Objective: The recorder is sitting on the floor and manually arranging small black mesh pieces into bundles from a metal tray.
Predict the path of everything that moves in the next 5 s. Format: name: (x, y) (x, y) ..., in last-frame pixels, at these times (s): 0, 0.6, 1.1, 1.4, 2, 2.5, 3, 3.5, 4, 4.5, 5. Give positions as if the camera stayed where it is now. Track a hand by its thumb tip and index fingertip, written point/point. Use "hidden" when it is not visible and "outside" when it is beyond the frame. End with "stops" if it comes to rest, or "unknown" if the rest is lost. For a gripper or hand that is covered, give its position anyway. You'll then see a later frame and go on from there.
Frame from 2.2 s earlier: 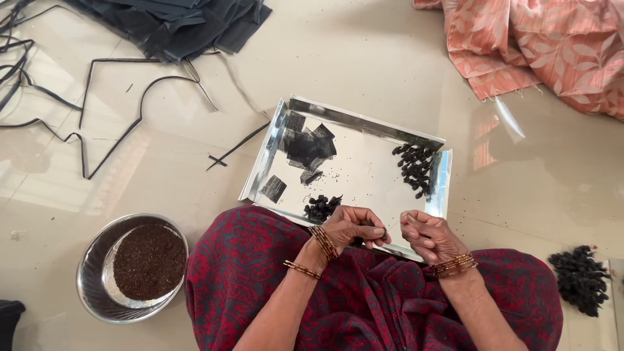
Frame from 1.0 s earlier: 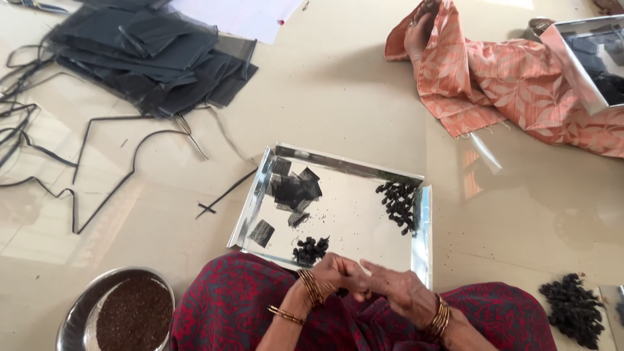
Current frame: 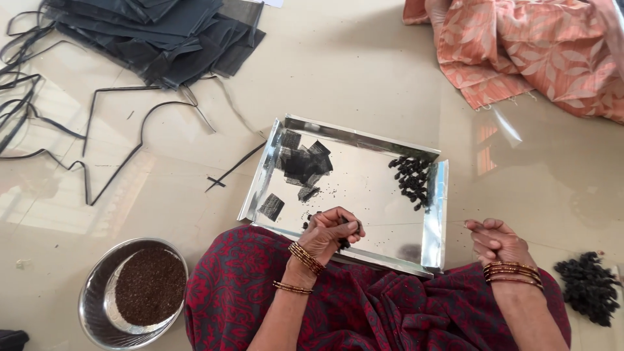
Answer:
tied bunch of black mesh buds: (345, 241) (347, 246) (346, 248) (353, 255) (345, 246) (352, 249) (356, 253) (351, 250) (348, 250) stops
left hand: (352, 223)/(352, 222) (361, 232)/(362, 232) (361, 233)/(362, 232) (371, 245)/(370, 244) (359, 232)/(359, 230) (366, 236)/(366, 235) (365, 243)/(368, 236) (359, 232)/(363, 232) (357, 232)/(358, 232) (360, 234)/(360, 236) (361, 232)/(362, 235)
right hand: (484, 230)/(489, 223) (371, 249)/(366, 228) (399, 215)/(387, 223) (383, 224)/(377, 229) (418, 220)/(406, 219) (389, 244)/(364, 218) (392, 250)/(365, 227) (392, 255)/(374, 231) (478, 238)/(475, 232) (508, 240)/(503, 233) (367, 257)/(363, 258)

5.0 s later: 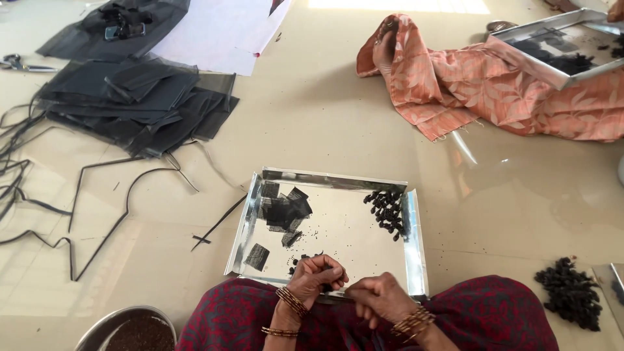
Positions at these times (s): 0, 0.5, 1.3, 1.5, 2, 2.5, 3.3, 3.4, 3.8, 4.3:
tied bunch of black mesh buds: (329, 287) (322, 282) (335, 293) (333, 294) (334, 283) (338, 293) (321, 278) (318, 274) (317, 275) (320, 284)
small black mesh bud: hidden hidden hidden hidden (373, 244) (357, 270) hidden hidden hidden hidden
left hand: (340, 270)/(342, 272) (336, 269)/(337, 265) (353, 278)/(352, 276) (350, 276)/(349, 276) (352, 264)/(350, 265) (351, 272)/(351, 272) (317, 264)/(318, 266) (309, 261)/(310, 263) (311, 262)/(311, 264) (322, 263)/(319, 267)
right hand: (350, 295)/(348, 296) (403, 262)/(389, 268) (385, 243)/(389, 240) (382, 241)/(383, 241) (385, 247)/(384, 242) (364, 273)/(364, 268) (383, 277)/(387, 274) (369, 285)/(375, 281) (332, 263)/(326, 259) (384, 252)/(387, 250)

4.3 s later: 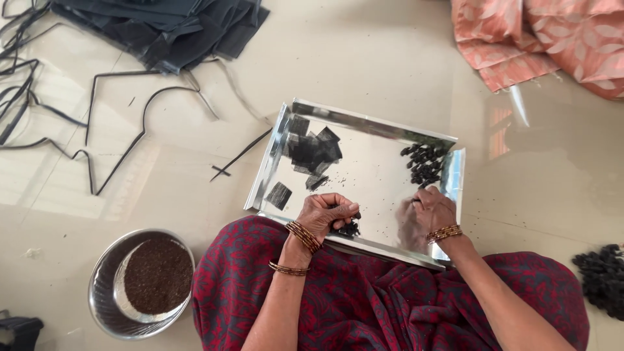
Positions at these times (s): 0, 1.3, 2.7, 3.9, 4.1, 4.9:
tied bunch of black mesh buds: (349, 225) (352, 229) (358, 222) (361, 221) (358, 222) (363, 226)
left hand: (355, 205)/(351, 209) (368, 214)/(363, 217) (370, 206)/(367, 206) (369, 207)/(369, 209) (374, 213)/(371, 216) (384, 219)/(382, 217)
right hand: (416, 202)/(420, 200) (371, 224)/(373, 219) (391, 221)/(382, 225) (411, 206)/(402, 209) (414, 197)/(405, 202) (396, 203)/(391, 208)

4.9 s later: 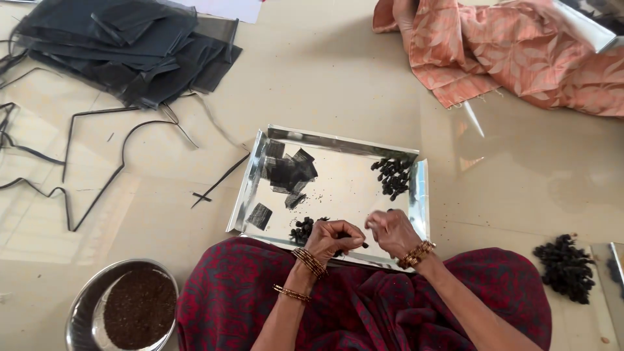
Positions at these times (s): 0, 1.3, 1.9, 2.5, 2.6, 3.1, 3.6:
tied bunch of black mesh buds: (342, 249) (344, 246) (348, 254) (338, 252) (338, 251) (330, 242) (326, 239)
left hand: (361, 240)/(359, 239) (357, 241)/(356, 236) (357, 250)/(356, 243) (349, 243)/(353, 241) (348, 237)/(352, 236) (339, 226)/(339, 226) (342, 224)/(343, 221)
right hand: (372, 224)/(369, 229) (378, 245)/(364, 226) (392, 260)/(363, 235) (371, 263)/(350, 240) (366, 263)/(354, 235) (438, 234)/(410, 225) (510, 223)/(497, 217)

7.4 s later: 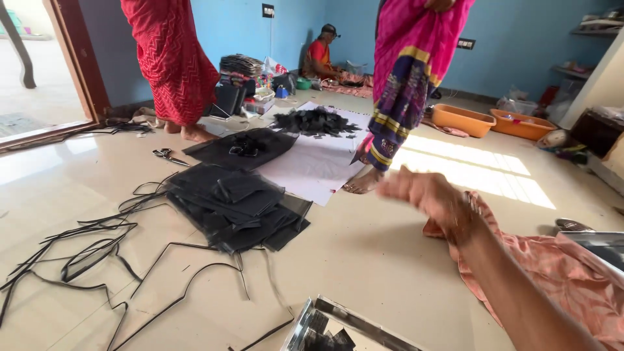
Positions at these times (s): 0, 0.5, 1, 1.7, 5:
right hand: (403, 178)/(389, 178) (471, 250)/(458, 246) outside outside outside

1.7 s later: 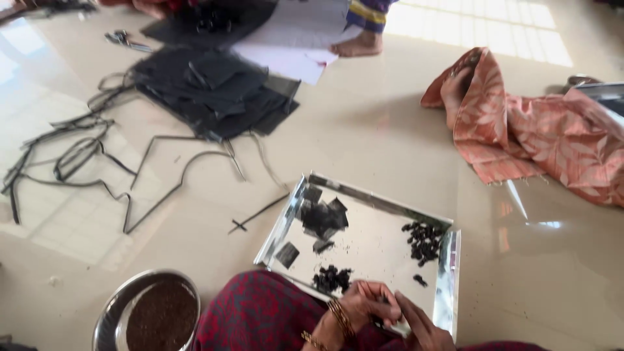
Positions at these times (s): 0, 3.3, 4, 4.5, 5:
tied bunch of black mesh buds: (382, 318) hidden hidden hidden outside
left hand: (394, 311)/(394, 307) outside outside (406, 335)/(404, 334) (411, 349)/(411, 346)
right hand: (410, 326)/(401, 298) (430, 321)/(421, 324) (427, 341)/(425, 329) (386, 252)/(379, 254) outside

